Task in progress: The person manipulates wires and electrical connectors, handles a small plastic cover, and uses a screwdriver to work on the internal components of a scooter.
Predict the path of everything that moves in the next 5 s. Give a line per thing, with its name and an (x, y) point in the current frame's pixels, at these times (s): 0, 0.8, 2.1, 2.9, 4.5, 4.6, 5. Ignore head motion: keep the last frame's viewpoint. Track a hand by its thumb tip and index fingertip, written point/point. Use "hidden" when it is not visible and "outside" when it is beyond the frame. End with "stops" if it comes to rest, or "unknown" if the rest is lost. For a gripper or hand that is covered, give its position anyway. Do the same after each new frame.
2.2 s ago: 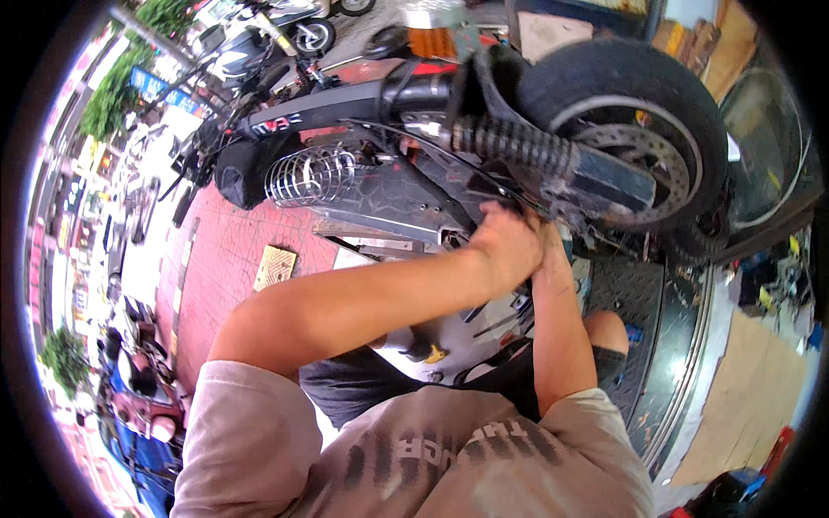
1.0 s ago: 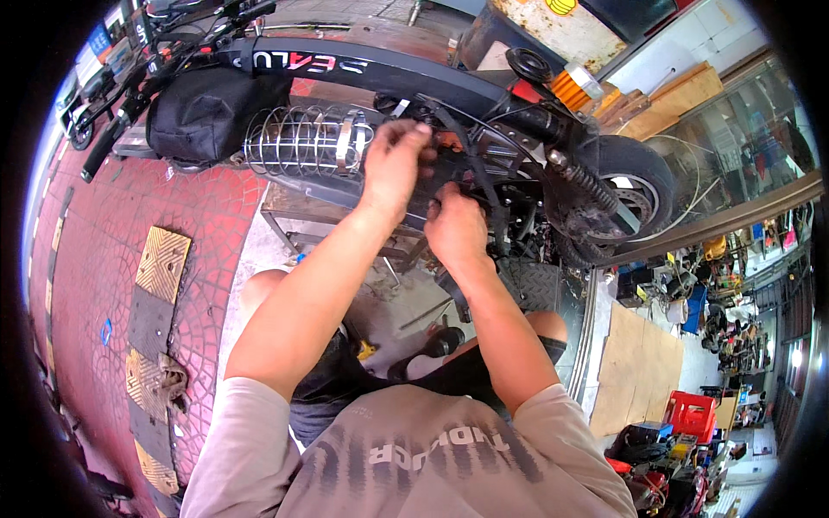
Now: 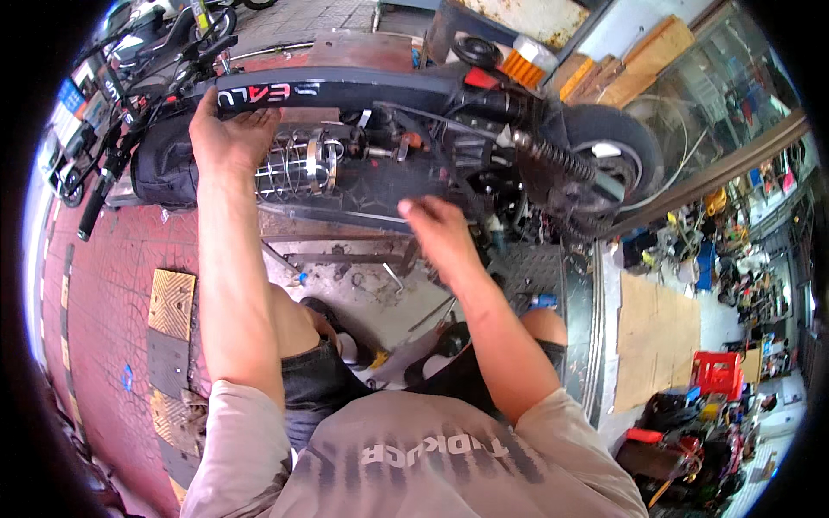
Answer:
black electric scooter: (395, 168) (384, 166) (389, 175) (414, 175) (417, 153) stops
left hand: (220, 83)/(256, 87) (233, 71)/(255, 58) outside unknown
right hand: (407, 206)/(407, 214) (447, 172)/(492, 204) (458, 168)/(478, 193) (468, 152)/(467, 172) (532, 55)/(550, 72) (531, 56)/(549, 71) (513, 64)/(542, 59)

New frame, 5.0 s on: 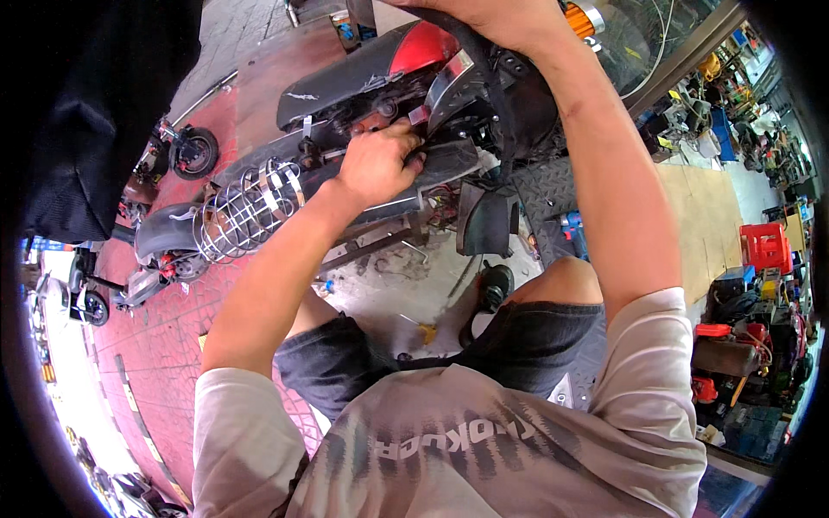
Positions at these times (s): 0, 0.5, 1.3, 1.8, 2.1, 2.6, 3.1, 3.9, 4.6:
black electric scooter: (363, 132) (357, 135) (347, 139) (337, 142) (341, 139) (343, 137) (383, 120) (410, 138) (407, 132)
black plastic cover: (486, 220) (486, 220) (486, 220) (486, 220) (486, 220) (486, 220) (486, 220) (486, 220) (457, 261)
right hand: outside (376, 6)/outside outside outside outside outside (543, 226)/(545, 202) (543, 199)/(532, 199) (481, 205)/(474, 200)

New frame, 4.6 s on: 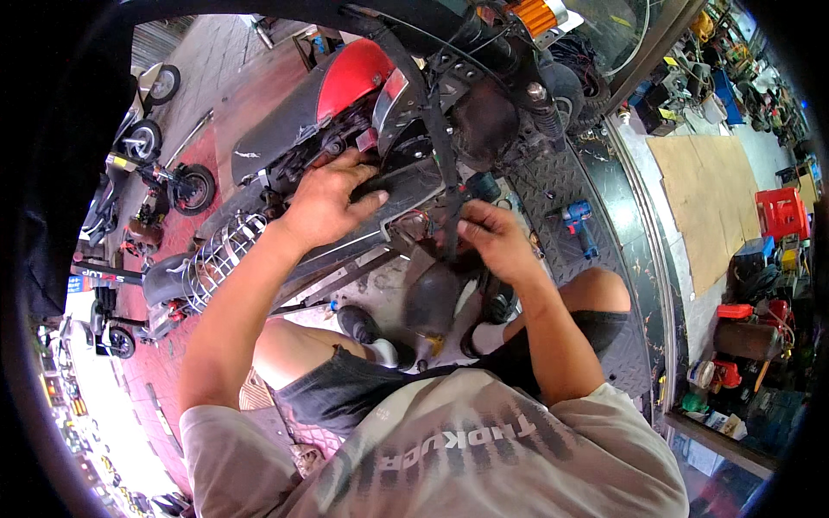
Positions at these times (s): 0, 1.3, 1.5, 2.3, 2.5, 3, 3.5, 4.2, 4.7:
black electric scooter: (363, 162) (350, 176) (340, 181) (357, 172) stops
black plastic cover: (431, 291) (445, 253) stops
left hand: (382, 200)/(372, 168) (237, 51)/(279, 32) (245, 43)/(292, 25) outside outside outside outside outside outside
right hand: (456, 224)/(449, 219) (443, 156)/(437, 154) (451, 147)/(439, 148) (442, 144)/(419, 149) (440, 147)/(419, 151) (434, 146)/(413, 147) (435, 147)/(413, 147) (433, 149)/(413, 150) (436, 144)/(413, 144)

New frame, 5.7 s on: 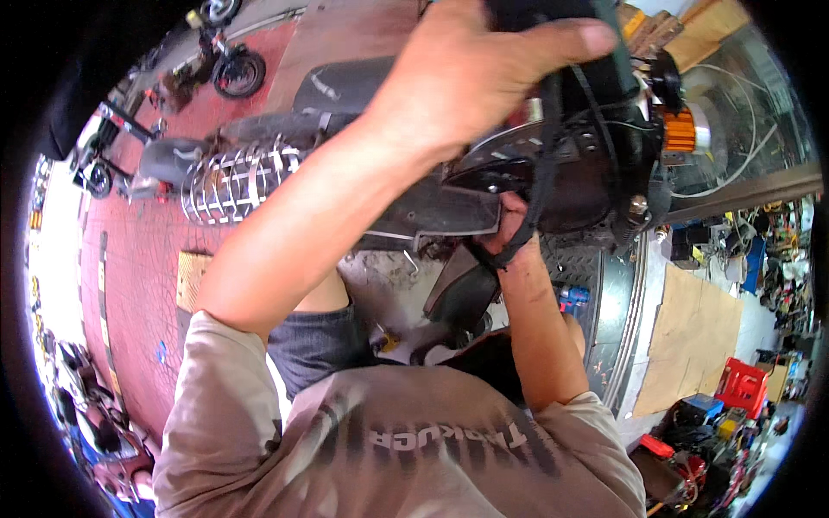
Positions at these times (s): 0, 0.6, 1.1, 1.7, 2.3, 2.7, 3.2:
black electric scooter: (421, 194) (360, 137) (450, 189) (456, 190) (429, 187) stops
left hand: (616, 32)/(608, 35) (546, 126)/(553, 103) (423, 222)/(437, 187) (439, 182)/(434, 176) (415, 165)/(409, 159) (415, 166)/(407, 158) (423, 167)/(409, 165)
right hand: (501, 187)/(480, 172) (514, 190)/(497, 171) (518, 197)/(499, 182) (512, 189)/(489, 172) (502, 170)/(475, 155) stops

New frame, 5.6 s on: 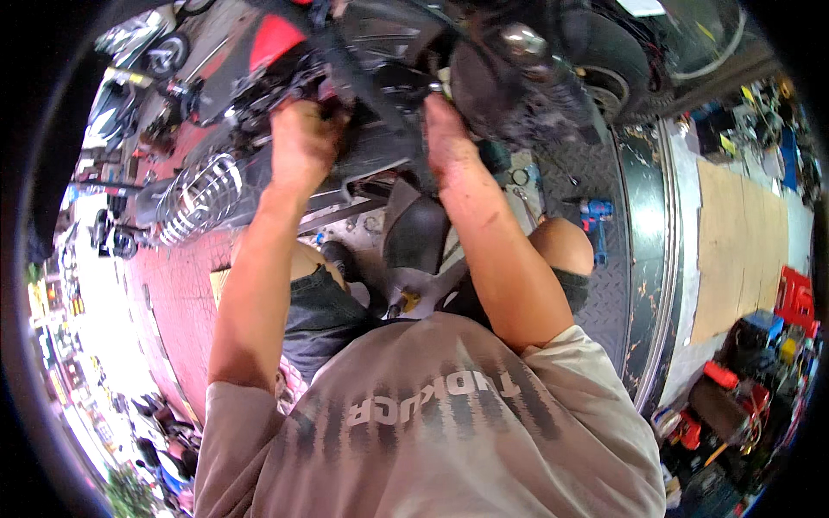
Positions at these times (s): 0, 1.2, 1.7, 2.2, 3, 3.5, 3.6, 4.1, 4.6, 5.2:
black electric scooter: (363, 136) (228, 48) (318, 137) (396, 103) (367, 126) (360, 121) (361, 122) (349, 118) (348, 121) (363, 115)
metal hex key: hidden hidden hidden (292, 270) hidden hidden hidden (342, 255) (319, 251) (256, 159)
left hand: (329, 121)/(323, 123) (231, 82)/(236, 69) (296, 133)/(296, 117) (273, 266)/(282, 250) (426, 214)/(424, 202) (393, 240)/(385, 242) (380, 249)/(372, 251) (334, 270)/(337, 272) (314, 258)/(316, 259) (251, 151)/(263, 158)
right hand: (423, 86)/(392, 87) (291, 69)/(290, 52) (360, 106)/(353, 93) (459, 77)/(443, 75) (458, 104)/(434, 95) (458, 97)/(426, 93) (458, 98)/(428, 93) (456, 86)/(422, 84) (461, 75)/(423, 75) (470, 72)/(430, 70)

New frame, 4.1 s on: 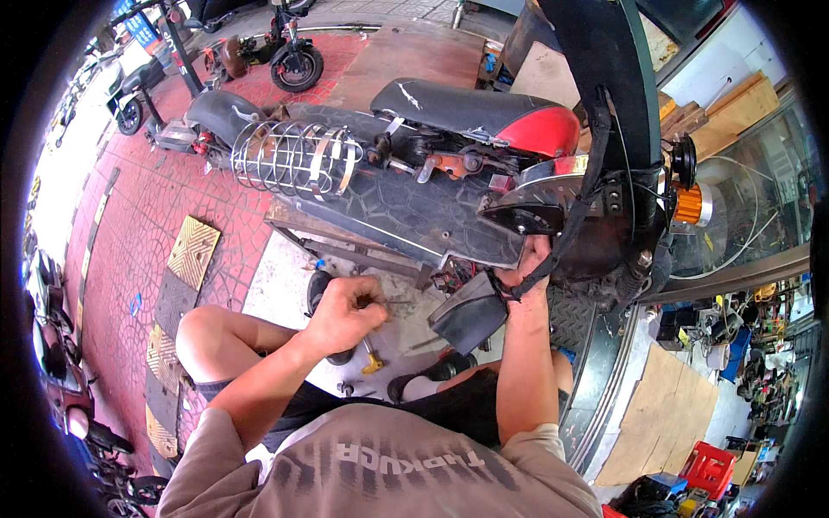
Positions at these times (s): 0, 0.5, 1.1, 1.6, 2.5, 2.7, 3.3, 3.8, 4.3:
black electric scooter: (447, 194) (446, 197) (458, 200) (474, 200) (488, 204) (487, 204) (484, 216) (483, 221) (481, 227)
metal hex key: (392, 303) (388, 290) (423, 187) (466, 184) (477, 202) (476, 203) (475, 201) (477, 202) hidden
left hand: (379, 311)/(379, 314) (380, 293)/(381, 295) (421, 176)/(425, 190) (451, 170)/(452, 184) (472, 172)/(467, 186) (473, 175)/(466, 188) (476, 170)/(465, 184) (485, 177)/(470, 189) (490, 172)/(471, 186)
right hand: (539, 226)/(518, 209) (549, 222)/(522, 203) stops

